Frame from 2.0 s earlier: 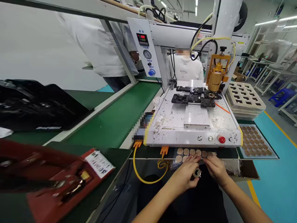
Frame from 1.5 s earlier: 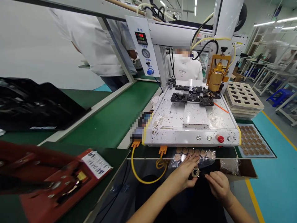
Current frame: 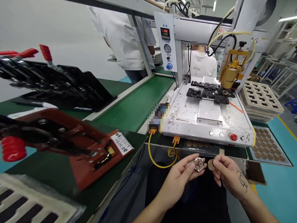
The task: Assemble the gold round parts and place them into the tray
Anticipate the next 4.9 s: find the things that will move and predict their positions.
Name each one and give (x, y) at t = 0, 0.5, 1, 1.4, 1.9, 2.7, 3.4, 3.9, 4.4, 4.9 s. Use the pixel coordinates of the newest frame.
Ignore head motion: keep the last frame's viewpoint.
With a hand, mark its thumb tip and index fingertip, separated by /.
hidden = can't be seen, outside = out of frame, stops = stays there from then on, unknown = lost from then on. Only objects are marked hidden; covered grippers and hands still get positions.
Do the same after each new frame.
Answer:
gold round part: (199, 164) (200, 167) (200, 167) (200, 166) (194, 163) (144, 194) outside (45, 186) (63, 173) (23, 198)
gold round part: (102, 160) (102, 160) (102, 160) (102, 160) (102, 160) (102, 160) (102, 160) (99, 159) (99, 162) outside
small brown disc: (211, 165) (201, 168) (202, 168) (201, 167) (195, 162) (167, 168) (140, 147) (117, 149) (115, 149) hidden
red-handled press lever: (14, 149) (14, 149) (14, 149) (14, 149) (14, 149) (14, 149) outside outside stops
left hand: (196, 163)/(200, 155) (197, 167)/(202, 157) (200, 168)/(205, 158) (202, 172)/(204, 161) (194, 167)/(190, 154) (166, 173)/(167, 171) unknown
right hand: (213, 161)/(215, 167) (205, 164)/(207, 171) (205, 164)/(207, 171) (205, 167)/(207, 173) (196, 161)/(198, 165) (173, 172)/(159, 167) (139, 155)/(137, 144) (120, 155)/(116, 148) (113, 155)/(114, 150) (90, 169)/(94, 163)

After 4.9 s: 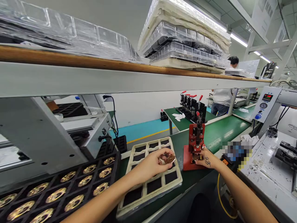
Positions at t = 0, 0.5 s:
gold round part: (170, 159) (176, 161)
left hand: (172, 165)/(173, 157) (177, 167)/(179, 158)

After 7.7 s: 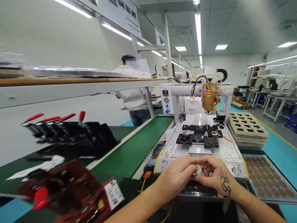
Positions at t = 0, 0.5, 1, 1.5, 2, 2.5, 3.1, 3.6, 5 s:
gold round part: (215, 133) (216, 131) (215, 124) (197, 129) (191, 159) (199, 199) (197, 208) (196, 207) (185, 202)
gold round part: (198, 170) (250, 148) (231, 135) (215, 131) (216, 132) (208, 128) stops
small brown disc: hidden hidden hidden hidden hidden hidden (205, 195) hidden (207, 209)
left hand: (196, 174)/(200, 171) (217, 135)/(213, 131) (219, 127)/(217, 125) (198, 136)/(199, 132) (188, 166)/(192, 158) (201, 210)/(203, 198) (198, 219)/(204, 202) outside/(201, 211) (186, 202)/(194, 197)
right hand: (194, 179)/(194, 166) (246, 153)/(245, 147) (227, 138)/(228, 135) (213, 134)/(213, 134) (220, 133)/(218, 132) (233, 176)/(235, 175) (206, 195)/(204, 190) (209, 215)/(201, 214) (208, 203)/(211, 213)

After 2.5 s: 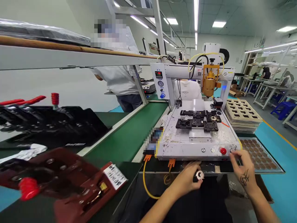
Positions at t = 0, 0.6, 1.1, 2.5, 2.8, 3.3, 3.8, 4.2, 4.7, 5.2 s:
gold round part: (200, 175) (198, 183) (197, 184) (194, 183) (194, 186) (196, 188) (197, 188) (195, 188) (179, 181) (167, 188)
small brown disc: hidden (203, 172) hidden (207, 182) (205, 185) (193, 188) (194, 188) (186, 186) (175, 183) (160, 195)
left hand: (200, 184)/(202, 174) (197, 190)/(203, 177) (195, 194)/(200, 184) (190, 179)/(195, 174) (189, 183)/(194, 176) (190, 185)/(196, 176) (191, 188)/(196, 177) (191, 194)/(194, 177) (175, 188)/(174, 189) (150, 196)/(150, 194)
right hand: (230, 155)/(231, 155) (204, 171)/(202, 168) (206, 186)/(200, 186) (208, 178)/(211, 185) (205, 179)/(209, 188) (196, 183)/(200, 190) (197, 184)/(201, 190) (196, 188)/(194, 183) (176, 187)/(177, 184) (166, 199)/(155, 189)

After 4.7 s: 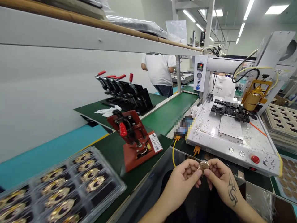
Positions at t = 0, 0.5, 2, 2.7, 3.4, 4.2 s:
gold round part: (143, 152) (143, 152) (139, 153) (38, 188) outside outside
gold round part: (204, 167) (193, 169) (150, 143) (141, 151) (141, 155) (141, 155)
small brown disc: hidden hidden hidden hidden outside (99, 212)
small brown disc: (204, 167) (193, 169) (150, 144) hidden hidden hidden
red-handled press lever: (123, 129) (123, 129) (123, 129) (123, 129) (116, 120) (121, 132)
left hand: (205, 170)/(202, 171) (187, 166)/(185, 165) (147, 150)/(145, 149) (65, 185)/(71, 174) outside/(37, 216) (101, 221)/(110, 198)
right hand: (204, 170)/(204, 168) (195, 176)/(189, 163) (148, 148)/(149, 145) (134, 155)/(137, 151) (102, 120)/(96, 124) (100, 205)/(108, 209)

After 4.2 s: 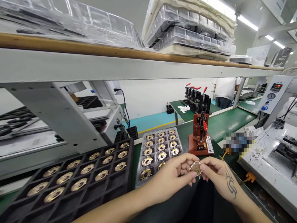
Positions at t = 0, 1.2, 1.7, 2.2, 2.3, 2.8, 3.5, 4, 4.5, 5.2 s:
gold round part: (196, 168) (8, 221) (15, 215) (15, 215) hidden hidden hidden hidden hidden hidden
gold round part: (163, 168) (163, 168) (163, 168) (179, 158) (201, 162) (296, 193) hidden outside outside outside
left hand: (199, 174)/(200, 164) (31, 208)/(29, 203) (129, 162)/(133, 159) (179, 160)/(179, 162) (198, 160)/(199, 164) (291, 194)/(291, 199) outside outside outside (293, 217)/outside

